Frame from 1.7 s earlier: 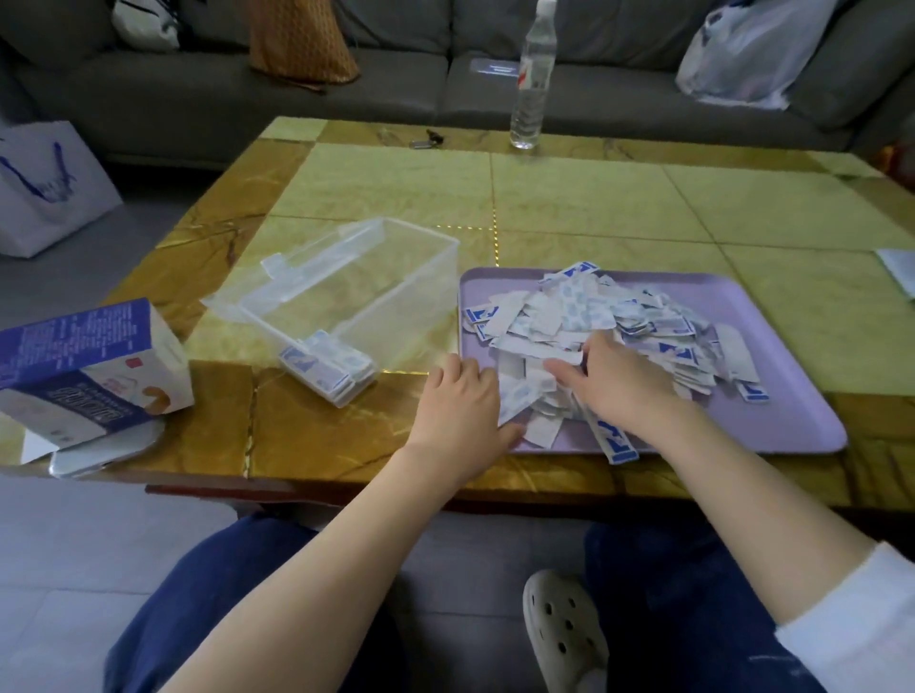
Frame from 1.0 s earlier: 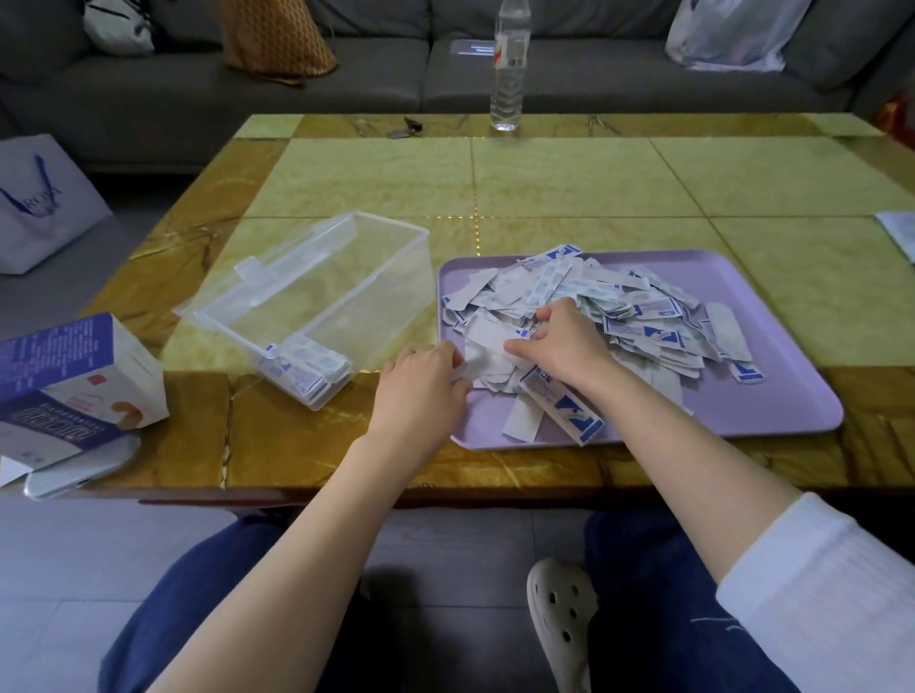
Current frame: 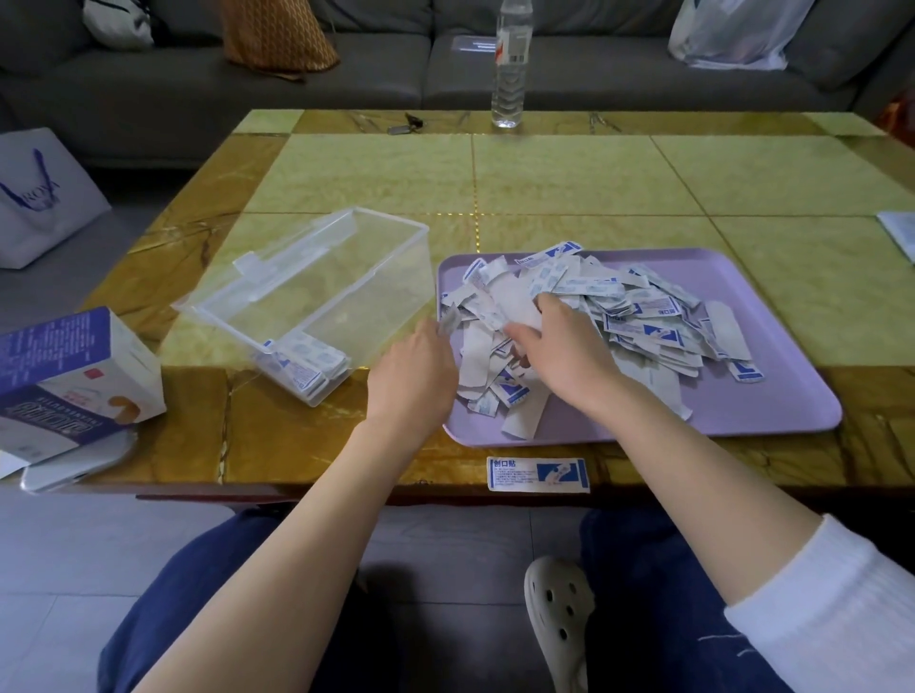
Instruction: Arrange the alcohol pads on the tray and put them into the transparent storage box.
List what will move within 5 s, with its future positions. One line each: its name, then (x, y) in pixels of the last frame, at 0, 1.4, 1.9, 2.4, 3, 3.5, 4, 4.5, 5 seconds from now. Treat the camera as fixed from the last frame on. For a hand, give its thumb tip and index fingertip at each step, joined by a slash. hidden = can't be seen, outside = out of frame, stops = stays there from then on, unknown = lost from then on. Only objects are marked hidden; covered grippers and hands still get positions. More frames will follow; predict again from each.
small stack of alcohol pads: (479, 321) (482, 363) (499, 349) (510, 366) (497, 371) (506, 370) (490, 373) (488, 371) (482, 354)
left hand: (442, 319)/(437, 341) (480, 363)/(470, 388) (515, 351)/(525, 375) (496, 377)/(486, 357) (485, 379)/(482, 371) (490, 381)/(486, 362) (464, 392)/(467, 367) (464, 389)/(461, 368) (440, 365)/(456, 344)
right hand: (503, 318)/(524, 302) (539, 372)/(541, 375) (517, 361)/(510, 359) (527, 399)/(514, 324) (509, 363)/(506, 360) (533, 401)/(506, 350) (513, 410)/(493, 350) (517, 405)/(494, 338) (487, 350)/(483, 344)

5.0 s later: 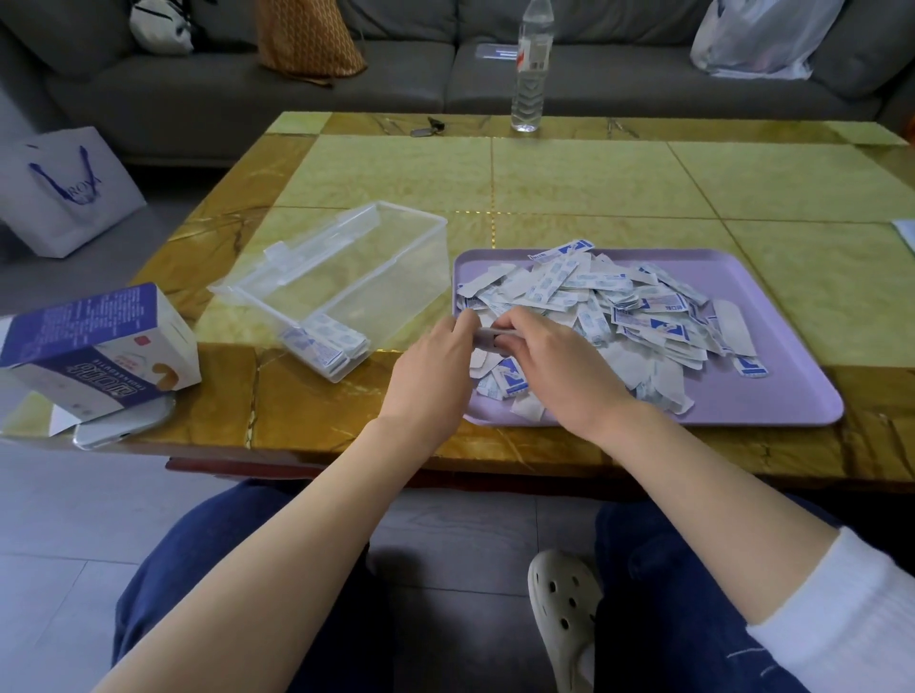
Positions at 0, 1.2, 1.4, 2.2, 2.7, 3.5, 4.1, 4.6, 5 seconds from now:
transparent plastic storage box: (340, 284) (311, 288) (313, 291) (326, 286) (329, 284) (340, 285) stops
small stack of alcohol pads: (493, 337) (320, 247) (348, 281) (346, 313) (354, 318) stops
small stack of alcohol pads: hidden hidden hidden hidden hidden hidden (504, 323) (498, 293) (515, 310)
left hand: (454, 348)/(469, 328) (280, 313)/(272, 291) (288, 316)/(272, 296) (295, 312)/(272, 294) (295, 311)/(274, 293) (449, 345)/(448, 337) (504, 340)/(483, 321) (474, 299)/(471, 299) (491, 302)/(488, 306)
right hand: (498, 333)/(495, 329) (350, 244)/(360, 259) (382, 278)/(382, 280) (357, 327)/(371, 317) (354, 297)/(364, 301) (475, 279)/(469, 272) (525, 317)/(506, 291) (518, 303)/(512, 295) (521, 312)/(518, 303)

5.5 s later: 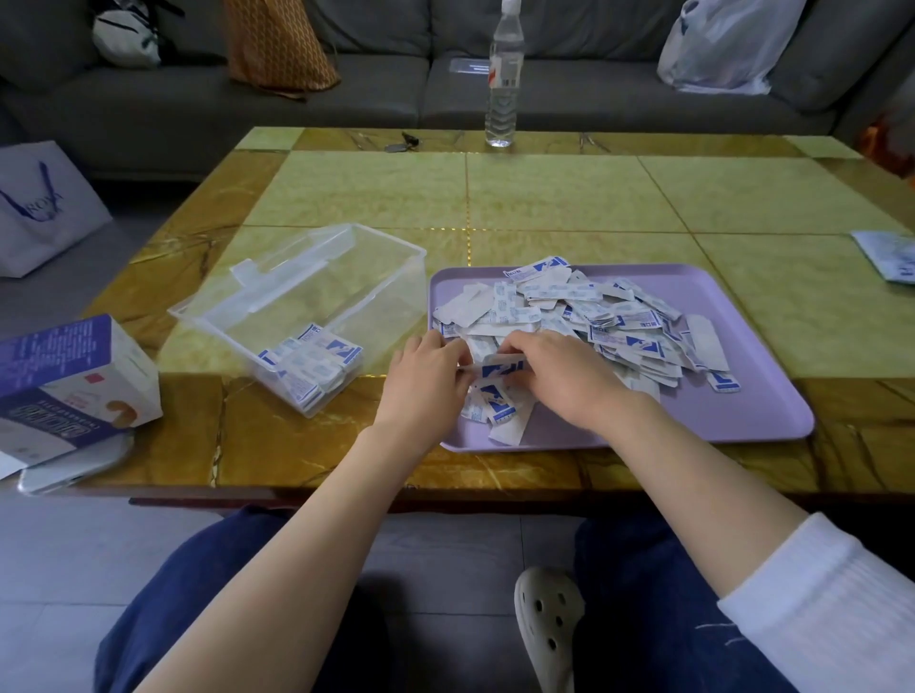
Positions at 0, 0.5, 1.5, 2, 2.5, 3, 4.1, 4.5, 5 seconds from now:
small stack of alcohol pads: (495, 367) (496, 365) (493, 365) (485, 366) (441, 335) (316, 319) (320, 335) (319, 341) (316, 355)
left hand: (473, 360)/(464, 356) (458, 353)/(459, 347) (472, 372)/(477, 360) (454, 387)/(469, 358) (391, 360)/(428, 328) (323, 325)/(312, 278) (251, 361)/(259, 359) (256, 356)/(261, 358) (282, 359)/(275, 350)
right hand: (519, 364)/(497, 356) (532, 375)/(512, 331) (514, 386)/(487, 335) (508, 379)/(479, 335) (468, 355)/(451, 326) (362, 314)/(355, 307) (347, 335)/(356, 333) (351, 325)/(352, 330) (331, 242)/(333, 241)

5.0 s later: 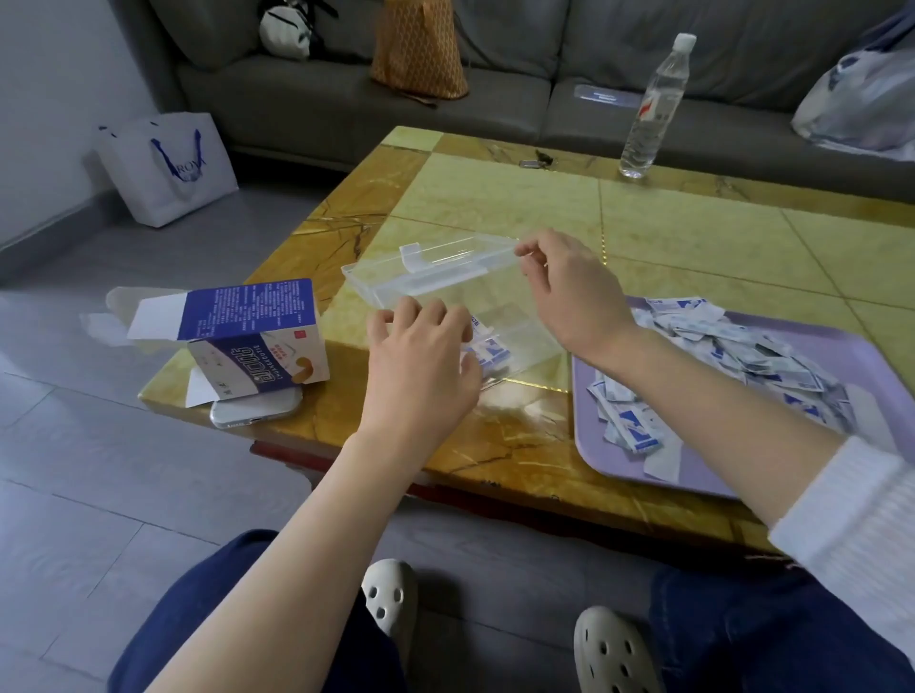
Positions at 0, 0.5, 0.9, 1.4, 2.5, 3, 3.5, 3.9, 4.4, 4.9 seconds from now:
small stack of alcohol pads: hidden (629, 379) (648, 380) (641, 371) (633, 351) (629, 400) (625, 410) (638, 392) (640, 400) (628, 401)
left hand: (466, 350)/(461, 340) (621, 403)/(612, 358) (650, 388)/(613, 352) (636, 366)/(635, 347) (597, 330)/(614, 329) (603, 364)/(612, 369) (563, 446)/(582, 417) (575, 425)/(598, 401) (614, 407)/(604, 405) (615, 406)/(598, 388)
right hand: (528, 249)/(521, 248) (621, 421)/(633, 349) (635, 397)/(645, 344) (651, 388)/(633, 357) (637, 391)/(657, 407) (639, 377)/(620, 386) (668, 422)/(634, 397) (665, 403)/(644, 367) (656, 396)/(635, 385) (666, 425)/(626, 376)

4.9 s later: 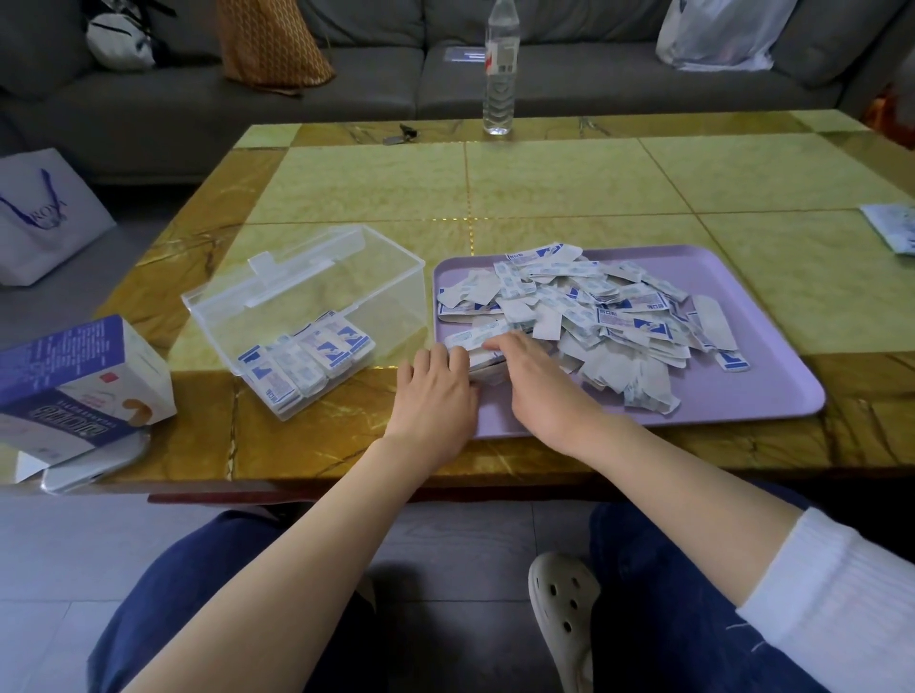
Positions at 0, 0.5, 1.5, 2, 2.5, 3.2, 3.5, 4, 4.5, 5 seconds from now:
small stack of alcohol pads: (486, 361) (481, 352) (388, 322) (339, 240) (369, 315) (385, 321) (383, 322) (376, 322) (366, 321) (366, 321)
left hand: (473, 370)/(460, 356) (458, 346)/(461, 340) (341, 309)/(346, 308) (293, 325)/(302, 323) (283, 335)/(300, 333) (282, 335)/(304, 334) (282, 332)/(301, 331) (368, 361)/(381, 337) (499, 380)/(468, 315) (495, 351)/(482, 329)
right hand: (524, 376)/(481, 338) (491, 352)/(485, 350) (405, 336)/(398, 325) (359, 239)/(360, 243) (390, 300)/(379, 307) (386, 314)/(389, 322) (379, 310)/(381, 306) (423, 262)/(410, 264) (492, 368)/(490, 293) (504, 324)/(509, 313)

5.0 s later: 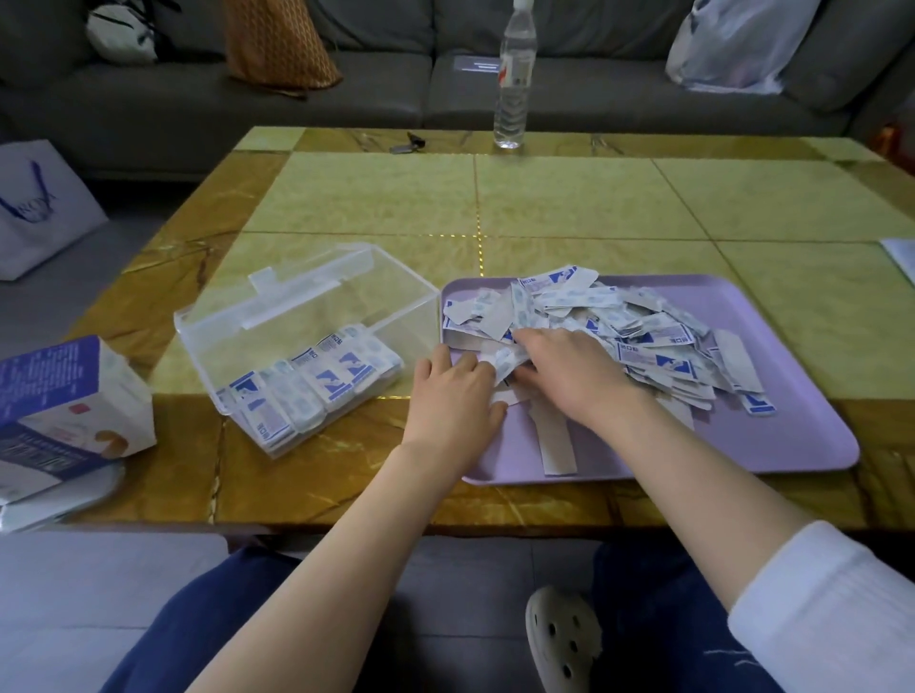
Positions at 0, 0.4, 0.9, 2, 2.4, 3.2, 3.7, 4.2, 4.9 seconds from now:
small stack of alcohol pads: (505, 361) (492, 348) (485, 370) (499, 340) (498, 358) (499, 370) (503, 363) (494, 364) (492, 393)
left hand: (506, 386)/(492, 360) (495, 348)/(479, 348) (487, 360)/(484, 351) (465, 339)/(473, 340) (478, 355)/(485, 343) (477, 363)/(475, 360) (488, 347)/(485, 352) (498, 346)/(485, 354) (470, 382)/(467, 375)
right hand: (516, 355)/(521, 342) (529, 345)/(511, 340) (482, 386)/(472, 341) (529, 349)/(511, 314) (534, 362)/(521, 353) (504, 366)/(508, 369) (543, 322)/(550, 343) (475, 379)/(487, 344) (497, 387)/(491, 358)

